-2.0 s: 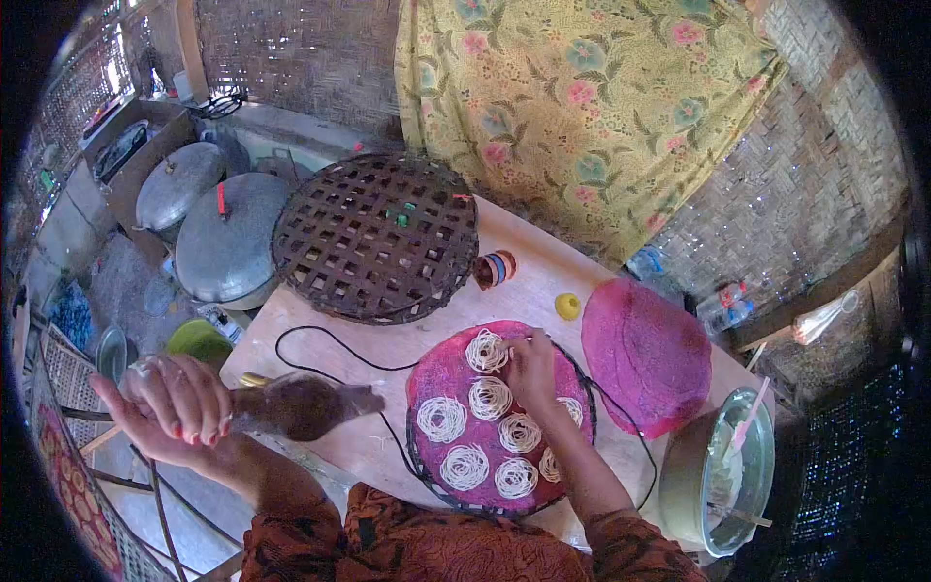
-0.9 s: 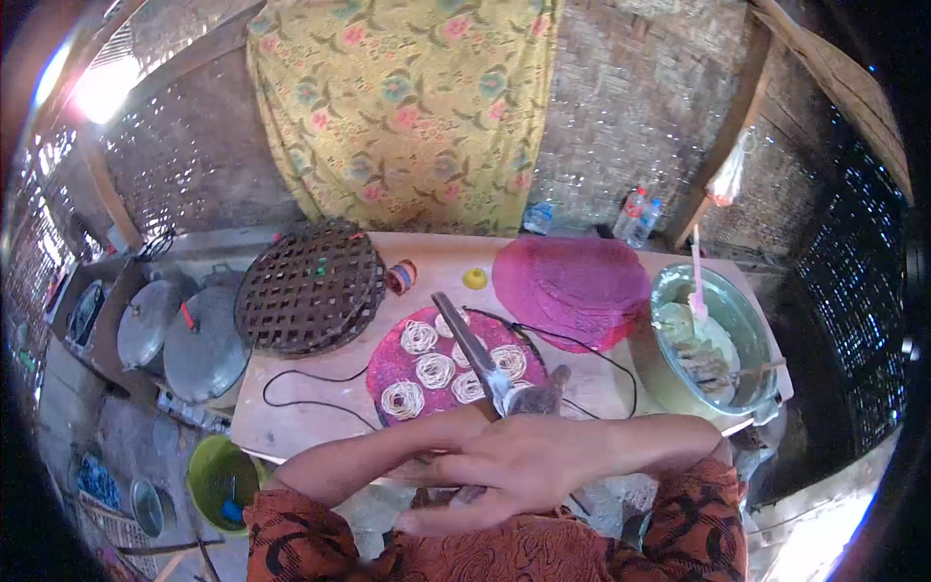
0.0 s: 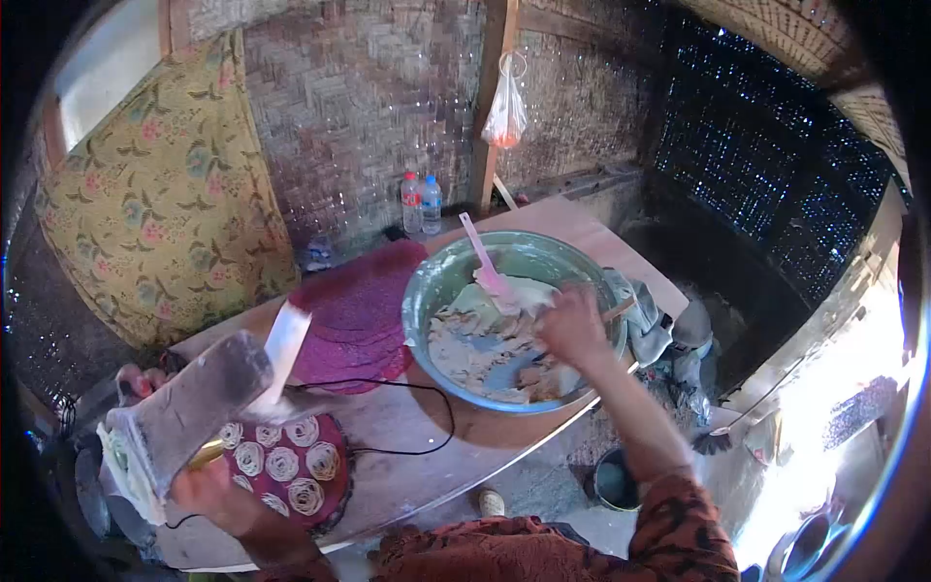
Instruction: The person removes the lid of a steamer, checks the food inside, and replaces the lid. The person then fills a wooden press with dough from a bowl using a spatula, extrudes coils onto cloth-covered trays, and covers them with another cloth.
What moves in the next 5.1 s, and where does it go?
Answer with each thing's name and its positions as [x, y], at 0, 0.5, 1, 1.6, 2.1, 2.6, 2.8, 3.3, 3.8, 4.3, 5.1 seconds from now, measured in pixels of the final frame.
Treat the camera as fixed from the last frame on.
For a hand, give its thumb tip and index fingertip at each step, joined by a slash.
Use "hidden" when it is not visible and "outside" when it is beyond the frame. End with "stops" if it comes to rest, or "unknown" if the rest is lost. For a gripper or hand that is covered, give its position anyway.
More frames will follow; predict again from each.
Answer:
wooden press half with brass cylinder: [153, 444] [162, 528] [215, 460] [486, 276] [449, 259] [439, 256] [444, 237] [448, 236] [405, 247] [446, 236] [273, 279]
wooden press half with white plunger: [276, 371] [258, 515] [312, 453] [375, 271] [350, 302] [344, 314] [348, 313] [358, 312] [355, 335] [360, 308] [458, 380]
flat wooden spatula: [608, 316] [586, 339] [549, 385] [578, 246] [529, 263] [545, 263] [523, 249] [541, 261] [557, 241] [534, 253] [594, 346]
left hand: [155, 441]/[145, 412] [180, 519]/[163, 498] [297, 404]/[267, 381] [484, 265]/[477, 237] [466, 269]/[447, 238] [453, 256]/[439, 234] [478, 243]/[456, 217] [471, 242]/[453, 216] [443, 259]/[433, 244] [457, 235]/[440, 216] [280, 284]/[297, 285]
right hand: [539, 327]/[543, 308] [615, 319]/[615, 319] [572, 374]/[562, 373] [645, 231]/[628, 221] [589, 283]/[567, 258] [607, 284]/[590, 257] [570, 279]/[562, 261] [595, 287]/[576, 251] [625, 270]/[607, 240] [570, 298]/[553, 277] [515, 326]/[445, 358]

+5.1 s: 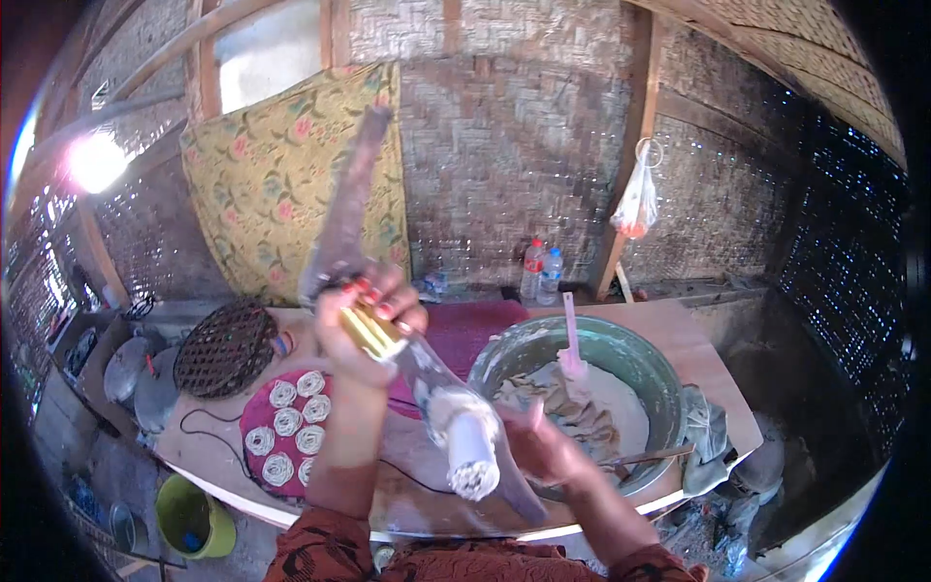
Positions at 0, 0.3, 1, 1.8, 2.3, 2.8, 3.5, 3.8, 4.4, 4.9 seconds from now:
wooden press half with brass cylinder: [342, 284] [312, 370] [263, 454] [230, 370] [218, 367] [213, 372] [158, 351] [134, 395] [141, 401] [144, 402]
wooden press half with white plunger: [460, 425] [447, 433] [213, 411] [240, 346] [224, 348] [219, 354] [165, 353] [149, 392] [153, 398] [157, 398]
round pink mesh cloth: [458, 335] [458, 335] [458, 335] [458, 335] [458, 335] [458, 335] [458, 335] [396, 340] [417, 345] [373, 333]
left hand: [345, 289]/[359, 295] [336, 373]/[330, 363] [265, 490]/[282, 468] [196, 311]/[210, 308] [184, 324]/[191, 323] [179, 324]/[186, 325] [99, 310]/[110, 329] [88, 353]/[106, 369] [93, 358]/[112, 371] [98, 356]/[117, 367]
right hand: [538, 403]/[473, 409] [478, 400]/[432, 404] [205, 437]/[220, 380] [262, 355]/[267, 388] [238, 357]/[252, 377] [234, 368]/[249, 388] [311, 361]/[325, 359] [417, 357]/[423, 356] [447, 368]/[453, 370] [383, 364]/[394, 360]

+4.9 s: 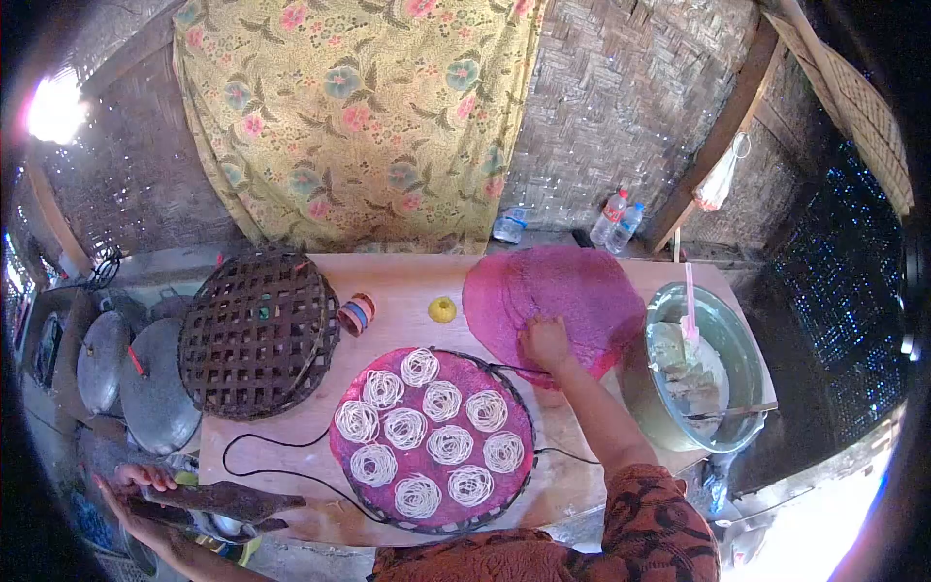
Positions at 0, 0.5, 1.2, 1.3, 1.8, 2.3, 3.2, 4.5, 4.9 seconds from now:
wooden press half with brass cylinder: [218, 519] [214, 532] [211, 553] [212, 555] [209, 556] [209, 551] [225, 548] stops
wooden press half with white plunger: [236, 501] [226, 508] [219, 528] [220, 529] [214, 533] [215, 527] [232, 519] [223, 524] [222, 523]
round pink mesh cloth: [553, 308] [554, 307] [591, 268] [594, 279] [490, 349] [433, 435] [431, 439] [430, 440] [433, 447]
left hand: [97, 475]/[138, 479] [97, 496]/[135, 497] [103, 528]/[135, 531] [103, 530]/[133, 532] unknown
right hand: [521, 334]/[529, 327] [493, 343]/[501, 342] [667, 207]/[674, 201] [656, 205]/[660, 194] [609, 267]/[604, 260] [502, 368]/[503, 366] [533, 440]/[534, 440] [527, 456]/[538, 445] [534, 463]/[546, 459]

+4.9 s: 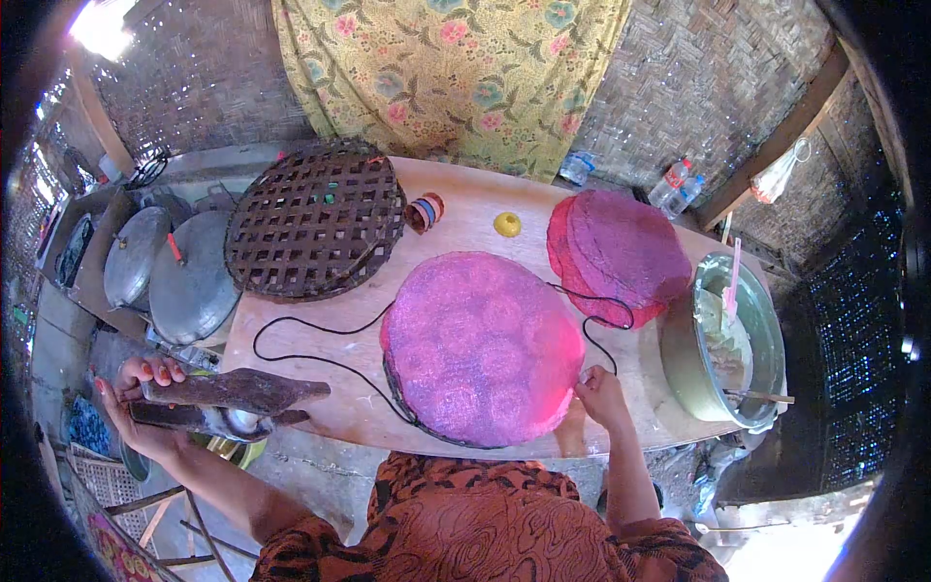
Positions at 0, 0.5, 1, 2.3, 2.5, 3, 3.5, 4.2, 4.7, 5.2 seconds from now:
wooden press half with brass cylinder: [237, 422] [247, 422] [269, 458] [453, 384] [434, 379] [435, 385] [425, 379] [488, 398] [494, 403] [482, 399]
wooden press half with white plunger: [250, 390] [268, 394] [287, 442] [471, 356] [452, 351] [454, 356] [441, 358] [512, 377] [515, 389] [497, 386]
round pink mesh cloth: [484, 348] [483, 348] [480, 347] [488, 329] stops
left hand: [101, 381]/[143, 378] [96, 359]/[155, 376] [99, 411]/[172, 447] [348, 270]/[371, 285] [316, 256]/[340, 276] [312, 255]/[334, 276] [311, 260]/[332, 286] [385, 265]/[411, 290] [388, 268]/[413, 298] [375, 275]/[394, 307]
right hand: [576, 385]/[586, 385] [610, 369]/[612, 358] [418, 409]/[423, 396] [521, 381]/[517, 414] [506, 377]/[503, 410] [511, 380]/[510, 416] [485, 380]/[485, 405] [562, 401]/[558, 442] [570, 409]/[569, 448] [544, 399]/[540, 426]

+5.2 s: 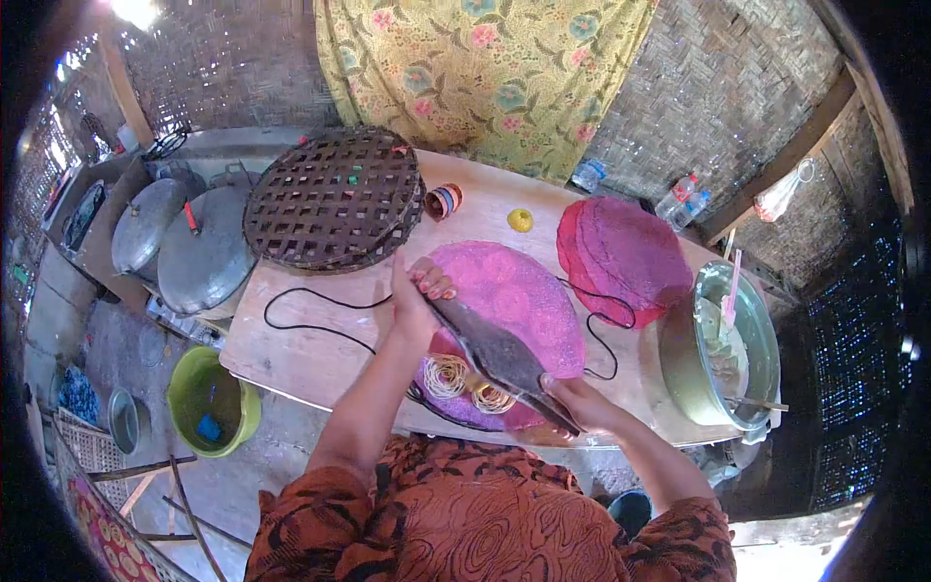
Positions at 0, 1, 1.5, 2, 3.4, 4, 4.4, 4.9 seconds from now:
wooden press half with brass cylinder: [492, 371] [600, 355] [639, 297] [823, 272] [823, 209] [763, 304] [753, 296] [743, 306]
wooden press half with white plunger: [508, 359] [695, 449] [794, 350] [821, 328] [779, 284] [762, 280] [742, 270] [745, 282]
flat wooden spatula: [759, 403] [759, 403] [759, 403] [774, 397] [755, 360] [775, 373] [760, 374] [742, 349]
left hand: [397, 248]/[413, 278] [583, 418]/[604, 402] [669, 324]/[666, 302] [826, 280]/[824, 273] [822, 212]/[811, 186] [760, 301]/[767, 282] [749, 283]/[762, 264] [739, 289]/[755, 271]
right hand: [553, 373]/[546, 404] [637, 400]/[633, 340] [836, 311]/[841, 310] [769, 387]/[769, 384] [752, 376]/[747, 368] [781, 388]/[773, 379] [764, 386]/[757, 380] [737, 367]/[733, 358]

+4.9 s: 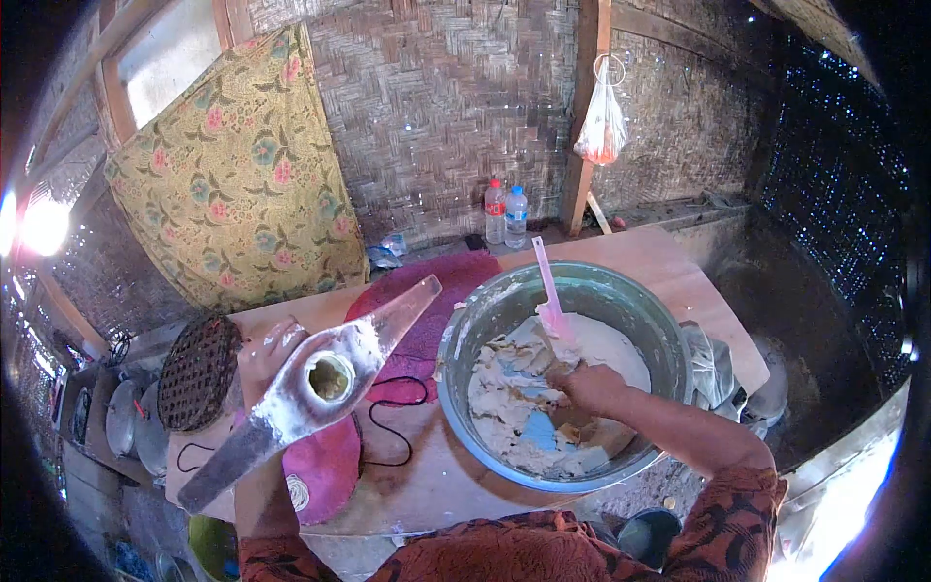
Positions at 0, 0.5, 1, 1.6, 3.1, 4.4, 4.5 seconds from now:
wooden press half with brass cylinder: [327, 380] [362, 382] [406, 386] [396, 388] [479, 304] [448, 269] [421, 273]
wooden press half with white plunger: [269, 365] [260, 383] [287, 375] [275, 382] [353, 358] [326, 362] [300, 363]
flat wooden spatula: [545, 378] [549, 430] [567, 401] [539, 412] [764, 429] [539, 407] [574, 410]
left hand: [310, 363]/[308, 333] [346, 374]/[357, 340] [387, 365]/[388, 341] [381, 378]/[380, 346] [508, 305]/[500, 275] [466, 283]/[437, 247] [440, 281]/[408, 246]
right hand: [566, 398]/[559, 386] [575, 433]/[561, 424] [608, 413]/[585, 407] [565, 413]/[551, 406] [740, 410]/[734, 373] [602, 442]/[589, 409] [610, 441]/[600, 412]

